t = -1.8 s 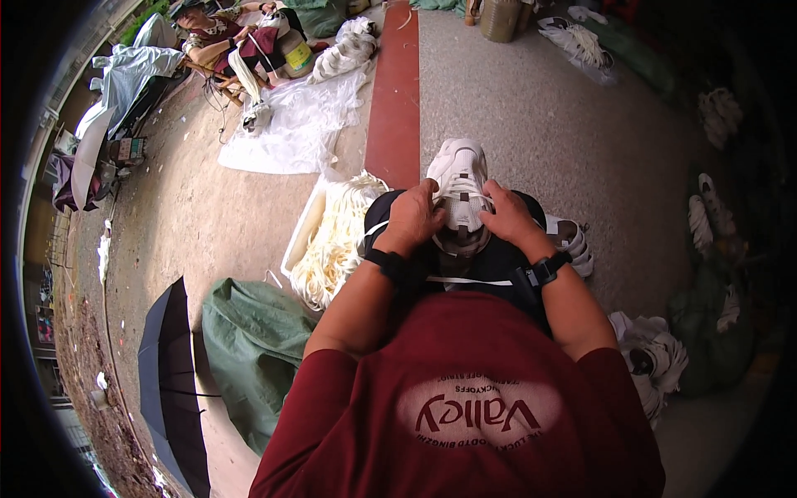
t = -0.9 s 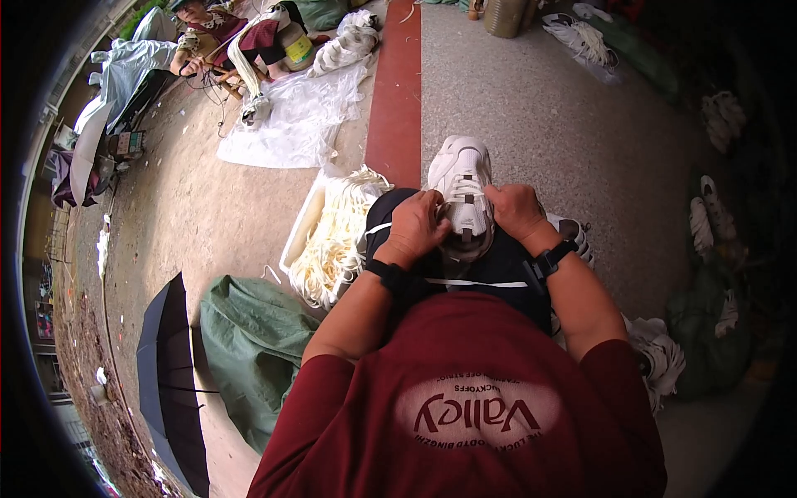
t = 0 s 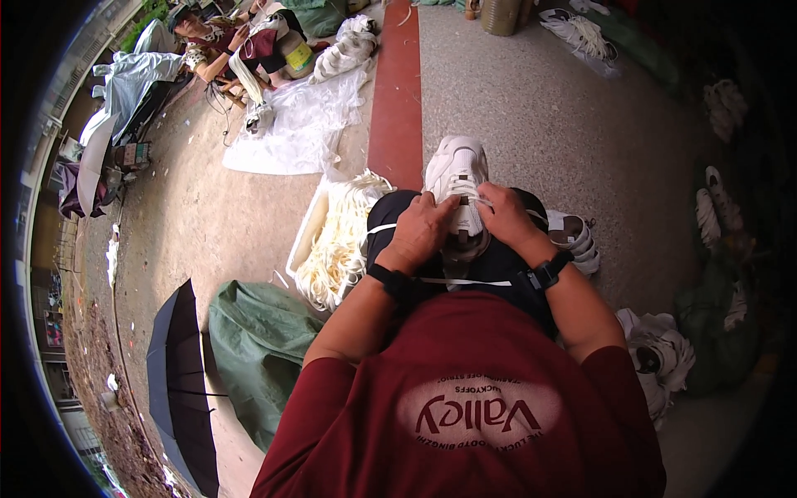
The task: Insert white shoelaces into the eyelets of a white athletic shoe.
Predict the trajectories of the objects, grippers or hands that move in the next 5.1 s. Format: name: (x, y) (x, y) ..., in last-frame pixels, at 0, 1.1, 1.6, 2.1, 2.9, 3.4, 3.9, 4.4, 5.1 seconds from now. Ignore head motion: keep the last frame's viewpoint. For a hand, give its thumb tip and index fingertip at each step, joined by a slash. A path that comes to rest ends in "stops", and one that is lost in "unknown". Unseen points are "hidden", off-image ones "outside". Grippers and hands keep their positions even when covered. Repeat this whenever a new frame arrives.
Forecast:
left hand: (444, 219)/(454, 198) (424, 215)/(421, 193) (436, 224)/(433, 204) (422, 208)/(424, 204) (303, 259)/(303, 260) (313, 281)/(308, 286) (432, 216)/(427, 220) (435, 208)/(429, 213) (428, 201)/(423, 204)
right hand: (481, 201)/(481, 194) (489, 212)/(488, 195) (482, 218)/(486, 205) (496, 190)/(503, 194) (608, 254)/(608, 256) (590, 280)/(591, 280) (490, 210)/(497, 215) (488, 200)/(498, 207) (475, 216)/(483, 209)

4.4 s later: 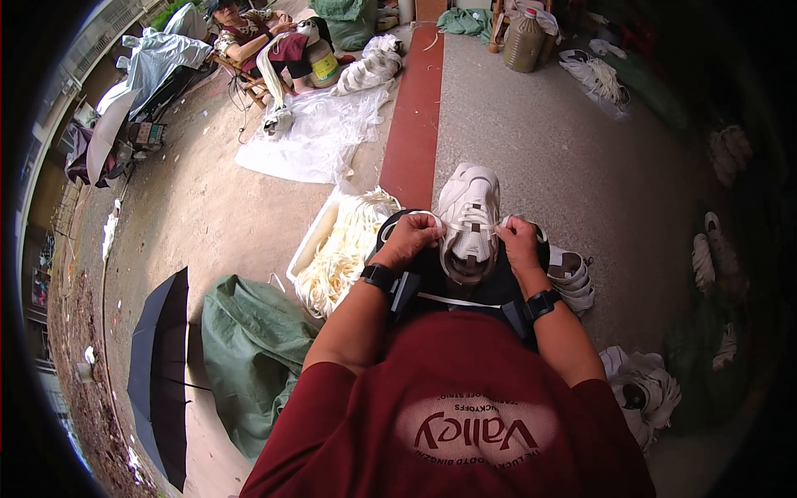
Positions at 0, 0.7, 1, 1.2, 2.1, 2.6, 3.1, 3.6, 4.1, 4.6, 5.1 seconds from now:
left hand: (444, 229)/(438, 234) (439, 221)/(434, 224) (446, 219)/(443, 225) (448, 218)/(444, 226) (445, 236)/(446, 229) (447, 230)/(443, 232) (473, 251)/(470, 248) (478, 244)/(472, 242) (329, 279)/(327, 281) (336, 273)/(332, 273) (351, 273)/(347, 272)
right hand: (495, 227)/(504, 234) (481, 241)/(490, 235) (491, 239)/(494, 241) (466, 243)/(470, 244) (461, 233)/(460, 231) (525, 244)/(520, 252) (532, 231)/(525, 238) (523, 232)/(518, 242) (563, 253)/(563, 265) (554, 282)/(555, 277) (574, 289)/(576, 287)

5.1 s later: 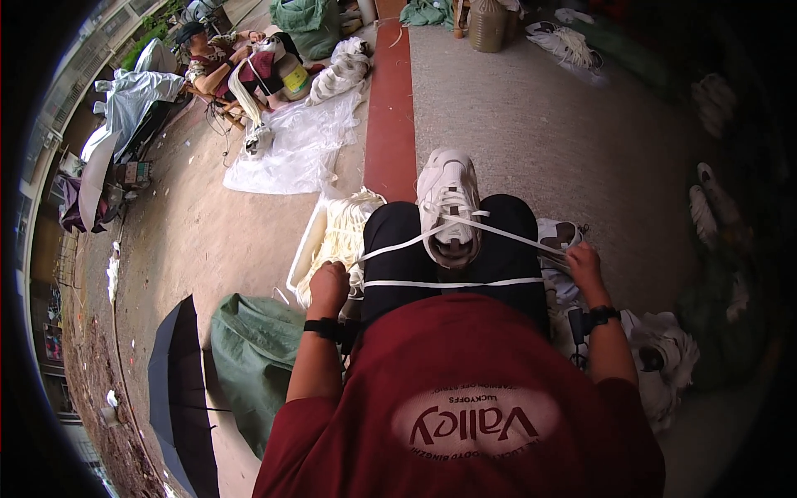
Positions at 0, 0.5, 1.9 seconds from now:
left hand: (345, 275)/(341, 274) (411, 252)/(411, 246) (390, 248)/(392, 255)
right hand: (569, 257)/(571, 255) (575, 243)/(579, 245) (469, 222)/(476, 223)

